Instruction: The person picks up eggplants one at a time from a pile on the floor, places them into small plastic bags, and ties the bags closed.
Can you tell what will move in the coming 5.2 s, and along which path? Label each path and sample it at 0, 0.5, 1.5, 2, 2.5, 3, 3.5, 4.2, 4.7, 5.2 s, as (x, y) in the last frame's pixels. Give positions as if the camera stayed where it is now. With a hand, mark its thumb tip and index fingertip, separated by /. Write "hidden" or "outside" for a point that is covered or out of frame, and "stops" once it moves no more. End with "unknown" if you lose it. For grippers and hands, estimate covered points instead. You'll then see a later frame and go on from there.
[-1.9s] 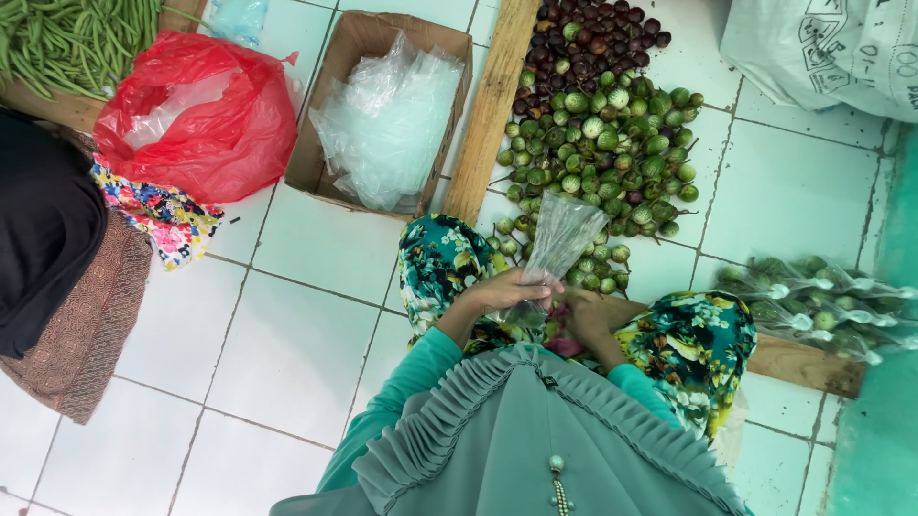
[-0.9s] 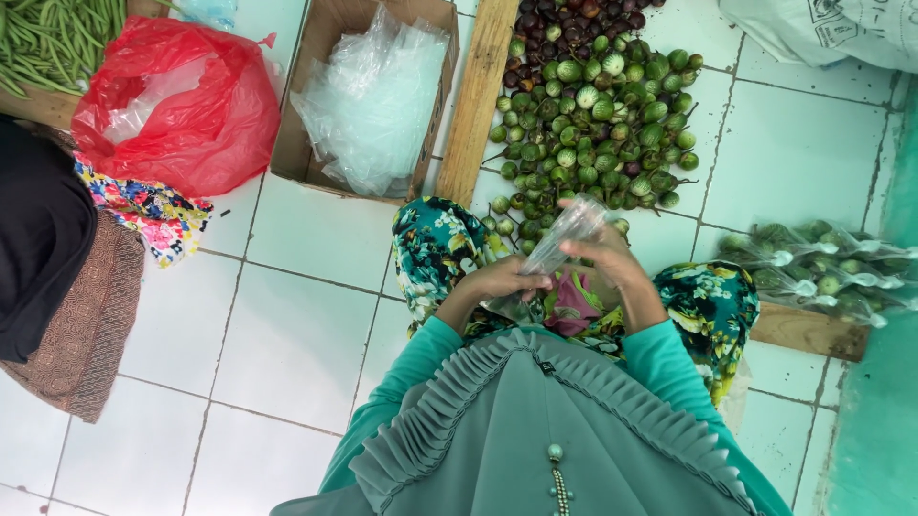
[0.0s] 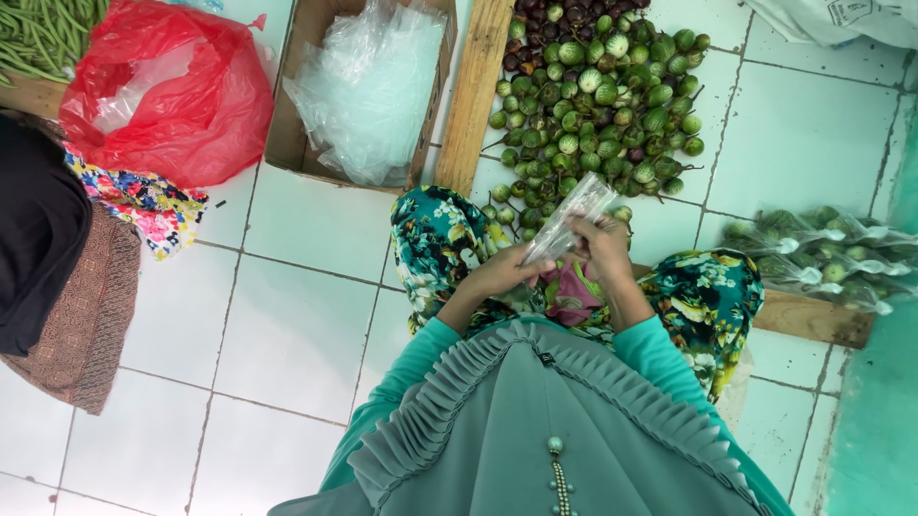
clear plastic bag filled with eggplants: (545, 249) (536, 248) (524, 257) (530, 260) (531, 260) (533, 273) (534, 264) (527, 261) (523, 274) (517, 274)
left hand: (553, 265)/(539, 280) (552, 263)/(546, 287) (543, 268)/(526, 292) (547, 275)/(532, 296) (541, 259)/(529, 298) (540, 252)/(546, 295) (539, 256)/(548, 270) (533, 252)/(545, 258) (536, 261)/(550, 268) (529, 263)/(538, 283)
right hand: (567, 221)/(576, 225) (577, 226)/(579, 203) (559, 289)/(560, 275) (539, 255)/(532, 226) (550, 234)/(551, 221) (568, 224)/(569, 210) (591, 209)/(590, 183) (570, 227)/(572, 196) (549, 236)/(550, 236) (608, 202)/(603, 202)

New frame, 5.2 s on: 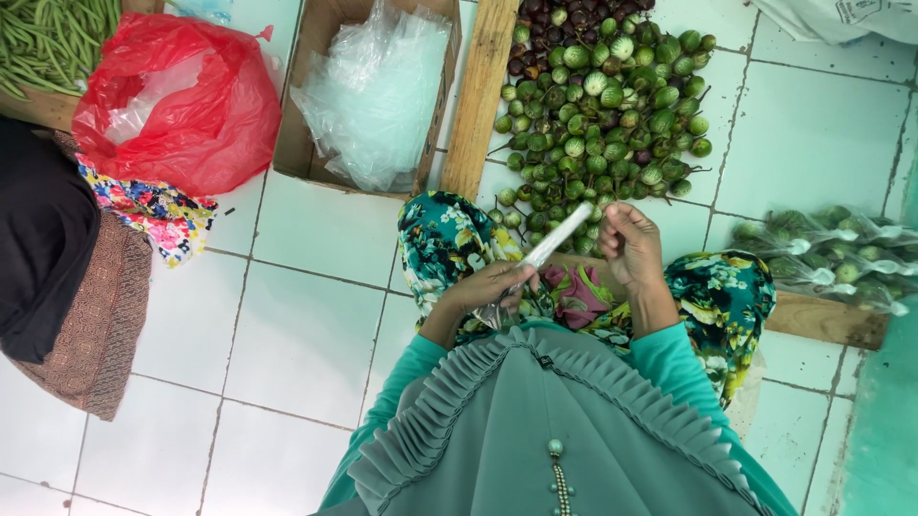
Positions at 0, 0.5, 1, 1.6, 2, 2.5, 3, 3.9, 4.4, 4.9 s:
clear plastic bag filled with eggplants: (519, 278) (532, 271) (537, 272) (538, 274) (543, 270) (538, 269) (518, 250) (536, 263) (539, 274) (542, 289)
left hand: (532, 268)/(541, 287) (543, 268)/(540, 288) (545, 266)/(546, 289) (543, 253)/(552, 289) (549, 264)/(559, 273) (540, 264)/(542, 282) (517, 246)/(528, 256) (537, 256)/(542, 270) (541, 259)/(535, 275) (546, 272)/(530, 292)
right hand: (609, 206)/(605, 206) (557, 239)/(554, 236) (616, 203)/(612, 198) (569, 233)/(568, 233) (593, 211)/(585, 208) (577, 230)/(579, 225) (566, 296)/(562, 287) (597, 225)/(597, 220) (558, 269)/(542, 247) (561, 291)/(561, 299)

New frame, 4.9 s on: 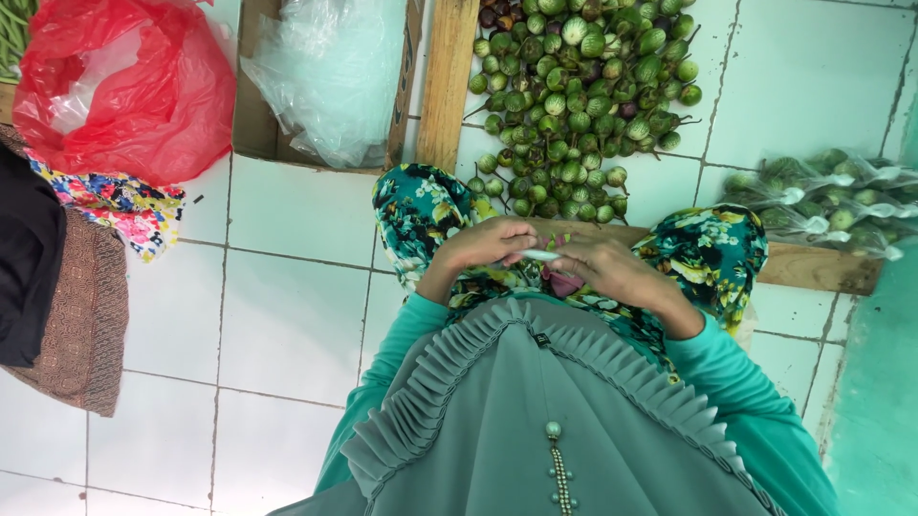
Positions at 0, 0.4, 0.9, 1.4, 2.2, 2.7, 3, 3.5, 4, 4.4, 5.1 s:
clear plastic bag filled with eggplants: (531, 258) (538, 247) (541, 238) (544, 241) (541, 243) (537, 243) (536, 242) (534, 239) (565, 230) (711, 175) (765, 174)
left hand: (534, 239)/(518, 261) (551, 237)/(562, 214) (542, 217)/(548, 216) (553, 235)/(542, 233) (545, 233)/(541, 238) (538, 234)/(540, 232) (538, 237)/(540, 231) (536, 231)/(532, 224) (567, 226)/(568, 218) (687, 189)/(695, 166) (747, 180)/(766, 160)
right hand: (550, 259)/(551, 267) (556, 212)/(555, 213) (538, 233)/(546, 220) (556, 229)/(552, 232) (549, 238)/(553, 209) (541, 237)/(544, 209) (541, 232)/(541, 221) (539, 231)/(536, 219) (568, 225)/(566, 210) (736, 175)/(741, 159) (794, 186)/(801, 181)

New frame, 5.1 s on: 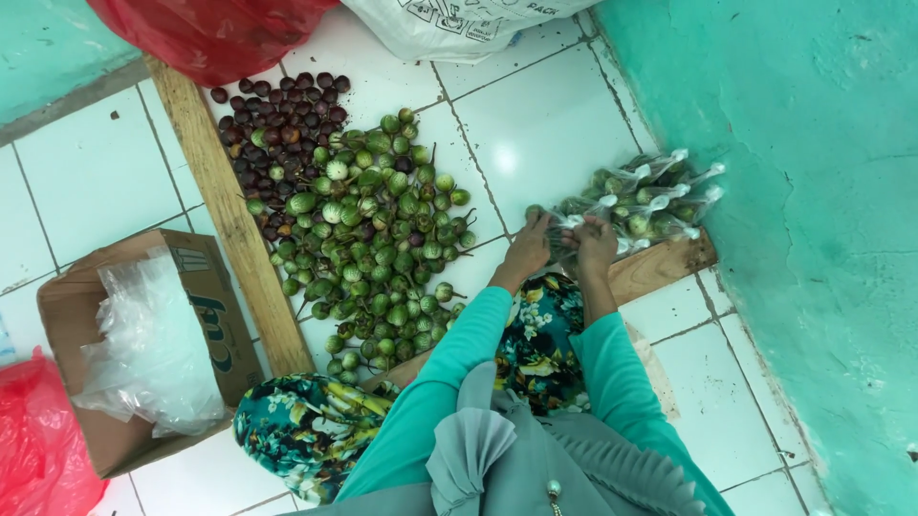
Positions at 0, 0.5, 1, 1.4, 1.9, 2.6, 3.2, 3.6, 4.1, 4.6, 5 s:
pink cloth with yellow trim: (454, 398) (454, 398) (454, 398) (454, 398) (433, 384) (446, 374) (376, 381) (391, 372) (403, 368) (389, 381) (396, 338)
small round green eggplant: hidden hidden hidden hidden hidden hidden (371, 398) (363, 406) (372, 395) (364, 404) (358, 412)
left hand: (544, 239)/(550, 214) (531, 244)/(535, 216) (435, 374)/(436, 373) (441, 384)/(438, 380) (372, 349)/(374, 336) (376, 307)/(368, 300) (377, 386)/(382, 379) (361, 397)/(379, 403) (369, 406)/(375, 379) (392, 434)/(384, 417) (349, 416)/(366, 403)
right hand: (579, 226)/(583, 218) (562, 235)/(563, 222) (431, 398)/(436, 371) (429, 369)/(429, 357) (428, 364)/(422, 353) (454, 380)/(428, 370) (399, 403)/(346, 395) (385, 375)/(380, 360) (382, 370)/(386, 359) (374, 385)/(365, 370) (374, 353)/(372, 328)

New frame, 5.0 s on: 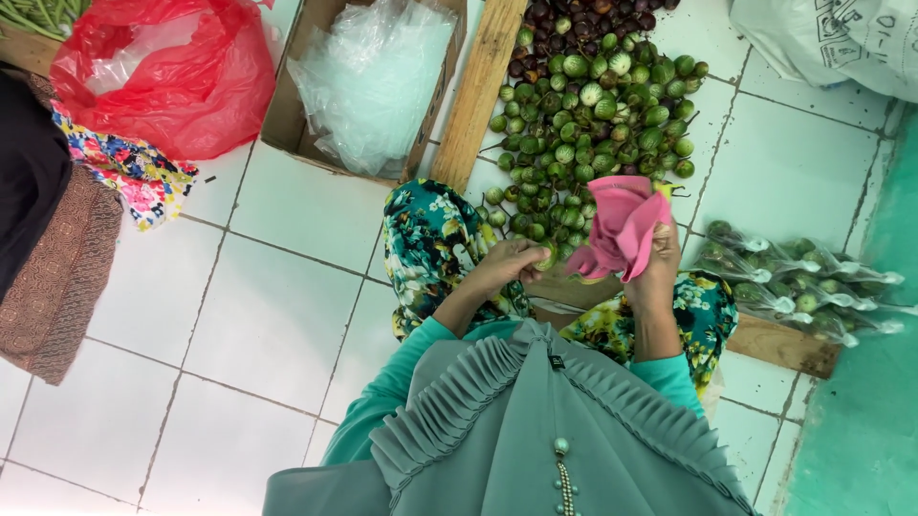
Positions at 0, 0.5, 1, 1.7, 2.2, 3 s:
pink cloth with yellow trim: (621, 226) (563, 267) (544, 286) stops
small round green eggplant: (545, 257) (533, 275) (484, 227) (529, 225) (522, 227) (530, 237)
left hand: (548, 253)/(546, 256) (534, 273)/(532, 275) (492, 235)/(488, 233) (401, 103)/(405, 104) (419, 109)/(407, 100) (390, 109)/(367, 91)
right hand: (636, 220)/(651, 200) (575, 252)/(571, 241) (487, 207)/(477, 212) (543, 206)/(535, 211) (537, 210)/(530, 212) (540, 211)/(521, 216)

